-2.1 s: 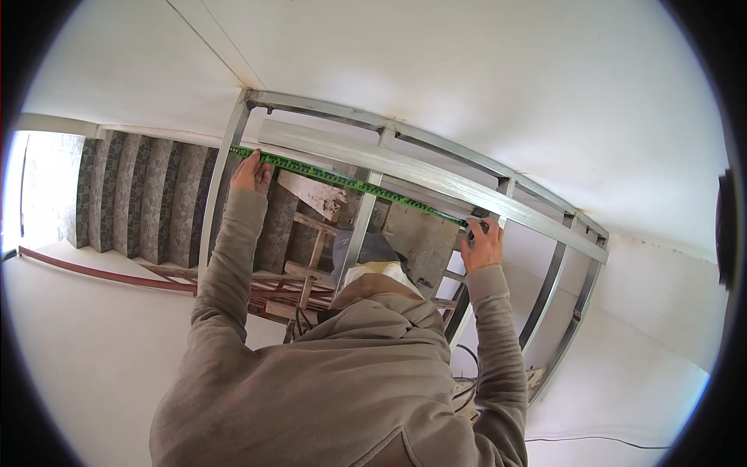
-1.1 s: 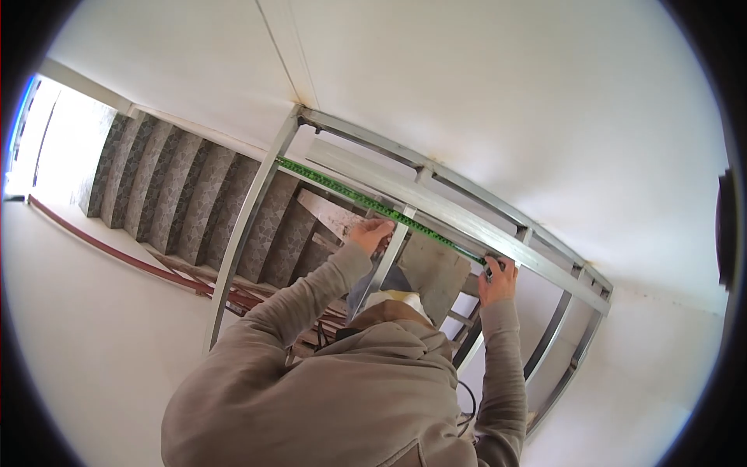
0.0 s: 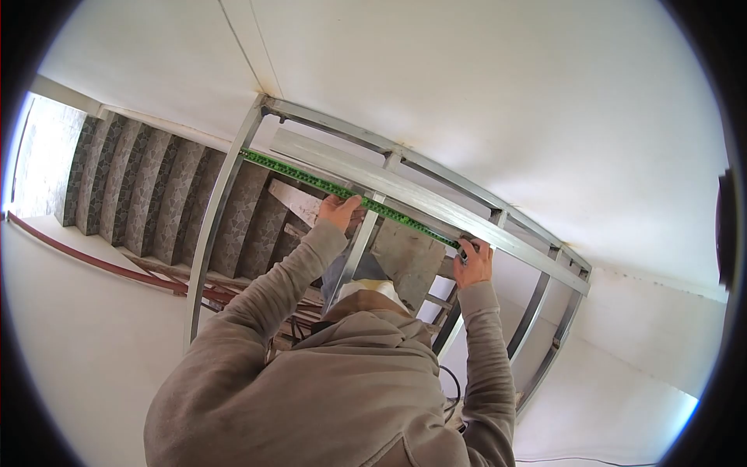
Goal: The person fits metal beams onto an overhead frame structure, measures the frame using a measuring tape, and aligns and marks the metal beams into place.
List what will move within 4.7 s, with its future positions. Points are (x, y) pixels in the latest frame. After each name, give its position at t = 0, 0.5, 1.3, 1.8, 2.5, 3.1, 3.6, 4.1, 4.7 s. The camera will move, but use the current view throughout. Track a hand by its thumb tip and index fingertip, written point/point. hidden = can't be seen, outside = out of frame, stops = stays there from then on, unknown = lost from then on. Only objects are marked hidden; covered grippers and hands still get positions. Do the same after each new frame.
tape measure with green blade: (467, 249) (468, 250) (498, 295) (486, 404) outside (439, 429) outside outside outside
left hand: (359, 196)/(357, 198) (358, 198)/(357, 198) (395, 239)/(394, 238) (525, 380)/(516, 378) (443, 391)/(442, 384) (449, 350)/(445, 342) (442, 365)/(437, 358) (444, 326)/(439, 320) (504, 461)/(506, 460)

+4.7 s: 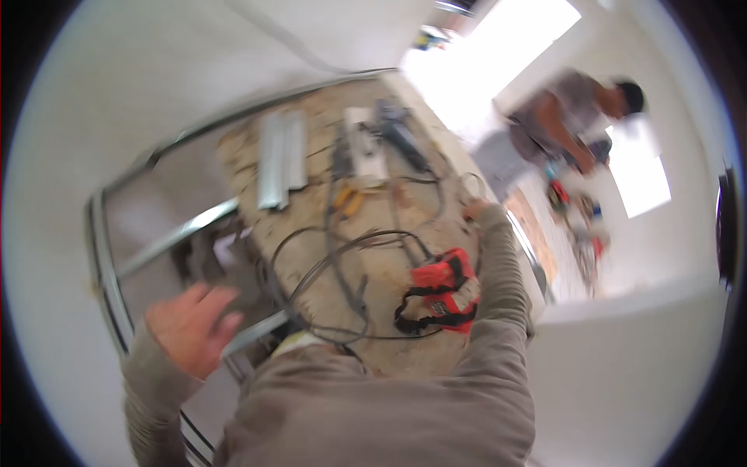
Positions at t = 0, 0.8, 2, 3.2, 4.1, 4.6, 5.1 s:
tape measure with green blade: (470, 210) (456, 237) (374, 216) stops
left hand: (232, 326)/(230, 304) (404, 415)/(415, 351) (220, 334)/(221, 339) (221, 336)/(221, 337) (173, 336)/(174, 332) (141, 363)/(129, 356) (132, 348)/(131, 344)
right hand: (464, 214)/(467, 211) (454, 233)/(457, 231) (353, 240)/(352, 238) (349, 270)/(350, 267) (329, 213)/(329, 207) (394, 222)/(394, 219) (455, 245)/(457, 234)

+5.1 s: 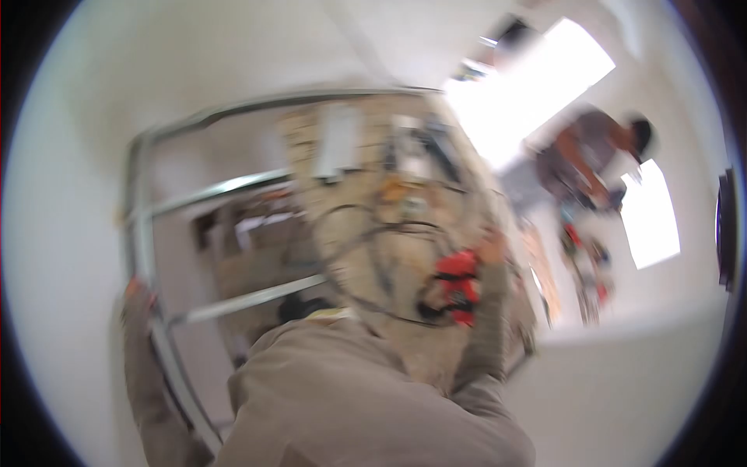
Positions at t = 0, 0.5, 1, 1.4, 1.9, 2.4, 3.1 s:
left hand: (143, 283)/(142, 279) (153, 288)/(146, 283) (152, 292)/(146, 287) (152, 293)/(145, 287) (153, 292)/(147, 288) (153, 290)/(146, 290) (153, 292)/(149, 294)
right hand: (482, 236)/(485, 227) (510, 231)/(511, 227) (552, 211)/(549, 213) (554, 217)/(552, 219) (511, 219)/(511, 219) (493, 222)/(493, 221) (324, 316)/(328, 308)

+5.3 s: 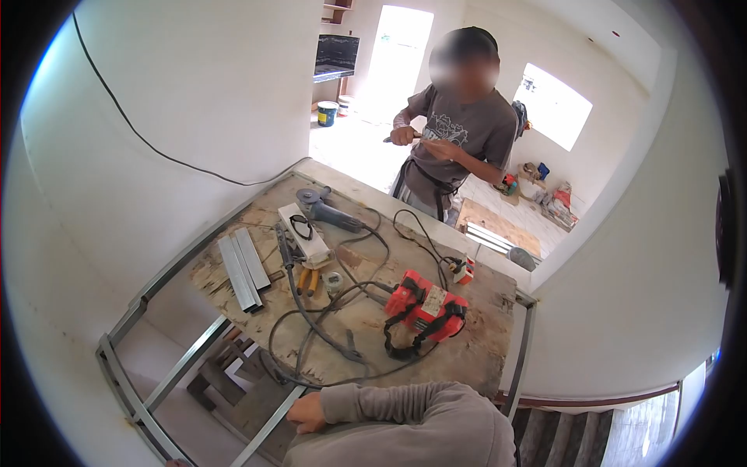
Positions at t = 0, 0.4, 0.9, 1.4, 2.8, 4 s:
right hand: (303, 432)/(303, 424) (301, 434)/(301, 426) (300, 435)/(299, 427) (299, 435)/(298, 427) (285, 448)/(285, 440) (280, 416)/(281, 410)

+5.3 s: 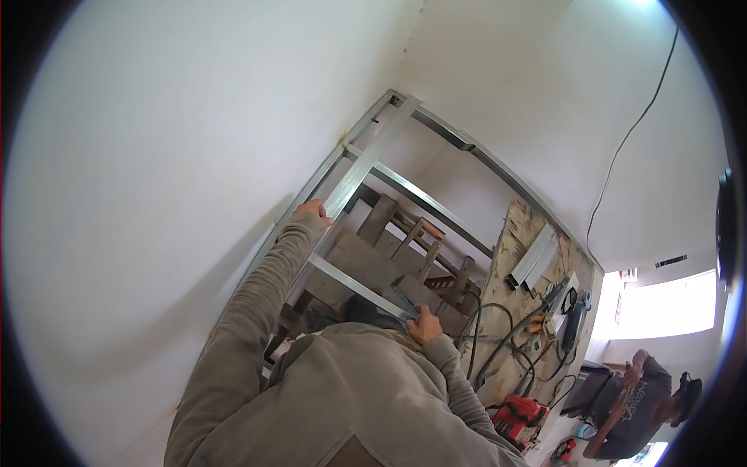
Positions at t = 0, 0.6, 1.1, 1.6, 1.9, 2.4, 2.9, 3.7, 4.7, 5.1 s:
left hand: (330, 222)/(320, 217) (327, 218)/(318, 215) (328, 218)/(319, 217) (330, 219)/(322, 217) (332, 222)/(329, 216) (334, 223)/(333, 216) (336, 224)/(332, 215) (327, 227)/(327, 213) (334, 226)/(332, 216) (363, 317)/(363, 303)
right hand: (412, 322)/(418, 308) (409, 327)/(414, 326) (411, 324)/(416, 313) (406, 322)/(412, 312) (406, 322)/(413, 313) (406, 322)/(414, 313) (413, 324)/(416, 316) (406, 323)/(410, 320) (401, 317)/(406, 307) (388, 309)/(401, 308)

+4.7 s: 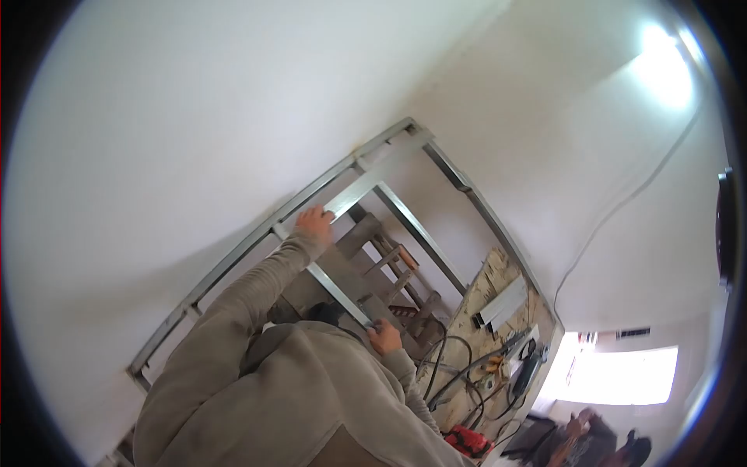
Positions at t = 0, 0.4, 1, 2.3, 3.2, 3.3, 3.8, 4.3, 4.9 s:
left hand: (330, 229)/(331, 219) (337, 322)/(339, 308) (304, 317)/(308, 312) (356, 292)/(361, 299) (345, 289)/(354, 295) (343, 287)/(350, 292) (357, 291)/(368, 298) (359, 297)/(371, 306) (363, 298)/(368, 305)
right hand: (371, 330)/(377, 322) (361, 319)/(373, 322) (346, 304)/(357, 300) (389, 300)/(365, 312) (387, 305)/(372, 313) (390, 306)/(377, 313) (393, 314)/(377, 319) (398, 319)/(383, 319) (400, 322)/(381, 324)

